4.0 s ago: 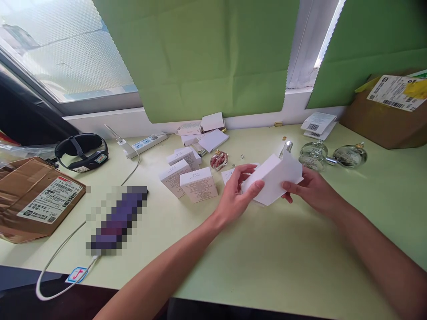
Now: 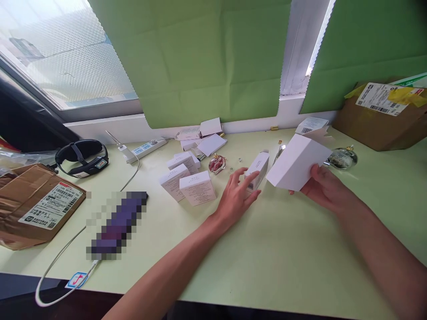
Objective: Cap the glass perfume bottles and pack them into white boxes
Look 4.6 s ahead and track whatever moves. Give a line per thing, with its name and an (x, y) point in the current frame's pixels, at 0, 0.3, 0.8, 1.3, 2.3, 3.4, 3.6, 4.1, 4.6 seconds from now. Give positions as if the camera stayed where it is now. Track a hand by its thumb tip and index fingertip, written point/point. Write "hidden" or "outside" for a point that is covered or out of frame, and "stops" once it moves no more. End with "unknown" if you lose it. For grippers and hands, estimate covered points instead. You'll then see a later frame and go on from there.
white cardboard box insert: (298, 163) (294, 162) (309, 149) (300, 161) hidden (297, 173) (292, 170) (287, 168) (281, 168)
white printed perfume box: (258, 171) (251, 173) (262, 181) (257, 190) (267, 196) (266, 197) (266, 197) (269, 195) (266, 191)
left hand: (256, 190)/(257, 175) (241, 181)/(238, 169) (251, 197)/(254, 178) (256, 191)/(255, 169) (264, 202)/(257, 181) (265, 201)/(257, 179) (266, 201)/(256, 178) (264, 199)/(258, 178) (261, 195)/(257, 175)
right hand: (310, 163)/(294, 161) (305, 163)/(293, 161) (315, 157)/(302, 155) (302, 173)/(291, 166) unknown

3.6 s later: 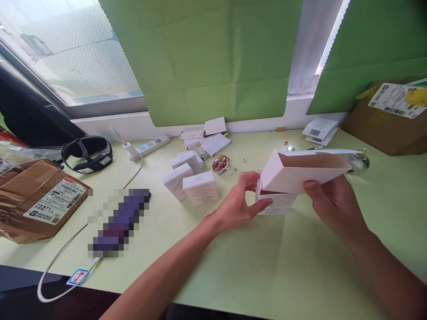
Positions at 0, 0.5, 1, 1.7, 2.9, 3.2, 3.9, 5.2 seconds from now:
white cardboard box insert: (302, 173) (297, 171) (290, 171) (284, 180) (273, 188) (274, 190) (274, 193) (283, 198)
white printed perfume box: (276, 202) (280, 201) (276, 195) (269, 184) (273, 188) (274, 189) (275, 191) (280, 200)
left hand: (273, 204)/(263, 180) (272, 202)/(265, 180) (267, 198)/(265, 176) (260, 192)/(259, 175) (264, 195)/(263, 179) (264, 197)/(263, 179) (266, 204)/(267, 182) (281, 216)/(272, 182)
right hand: (299, 181)/(298, 176) (301, 177)/(298, 177) (299, 181)/(294, 166) (299, 182)/(293, 174) (286, 188)/(293, 180) (289, 187)/(281, 185) (287, 188)/(283, 191) (295, 180)/(288, 188)

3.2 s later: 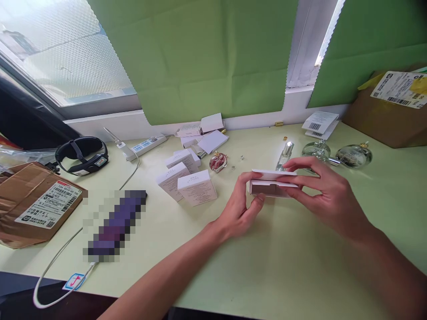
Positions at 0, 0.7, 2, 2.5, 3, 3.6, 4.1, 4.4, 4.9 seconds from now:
white cardboard box insert: (272, 188) (273, 192) (282, 197) (276, 193) (273, 198) (272, 193) (272, 192) (253, 177) (253, 174)
white printed perfume box: (272, 188) (273, 190) (279, 200) (275, 192) (273, 194) (271, 189) (272, 189) (253, 183) (253, 184)
left hand: (263, 196)/(261, 177) (265, 204)/(265, 181) (280, 215)/(271, 180) (275, 210)/(267, 181) (277, 213)/(264, 180) (261, 200)/(258, 177) (260, 197)/(259, 176) (242, 181)/(242, 165) (242, 178)/(243, 164)
right hand: (288, 185)/(280, 183) (286, 186)/(282, 189) (295, 178)/(287, 186) (290, 186)/(285, 188) (285, 193)/(282, 195) (282, 191)/(279, 190) (277, 192)/(298, 175) (334, 154)/(346, 152) (288, 170)/(301, 152)

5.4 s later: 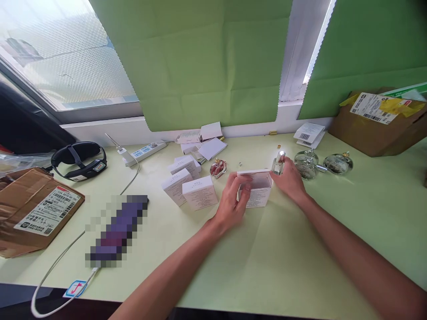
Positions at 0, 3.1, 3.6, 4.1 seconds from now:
clear glass perfume bottle: (278, 164) (255, 183) (251, 186) hidden
right hand: (268, 170)/(276, 160) (258, 178)/(255, 174) (257, 188)/(256, 194) unknown

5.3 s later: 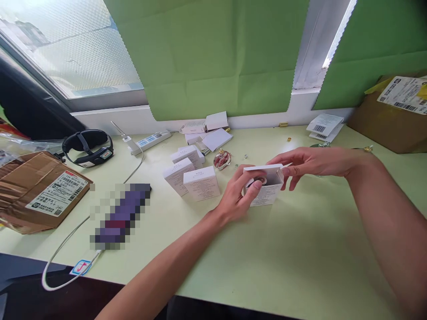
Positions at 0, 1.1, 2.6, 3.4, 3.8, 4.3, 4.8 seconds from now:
left hand: (260, 184)/(267, 177) (252, 181)/(257, 183) (258, 184)/(270, 177) (257, 185)/(272, 179) (258, 186)/(273, 180) (258, 185)/(273, 181) (252, 187)/(275, 185)
right hand: (283, 178)/(263, 174) (276, 184)/(259, 178) (275, 182)/(260, 180) (272, 180)/(262, 179) (271, 184)/(262, 180) (270, 182)/(265, 181) (271, 185)/(266, 182)

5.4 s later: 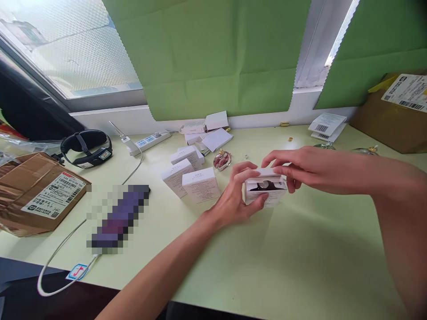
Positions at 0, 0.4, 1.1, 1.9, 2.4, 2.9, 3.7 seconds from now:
left hand: (265, 198)/(263, 175) (264, 195)/(266, 190) (268, 194)/(268, 191) (267, 193)/(267, 192) (254, 187)/(263, 181) (254, 193)/(264, 189) (259, 194)/(264, 187)
right hand: (275, 174)/(266, 179) (273, 177)/(262, 178) (272, 187)/(261, 182) (275, 189)/(256, 179) (268, 190)/(253, 186) (269, 192)/(251, 186) (271, 194)/(258, 187)

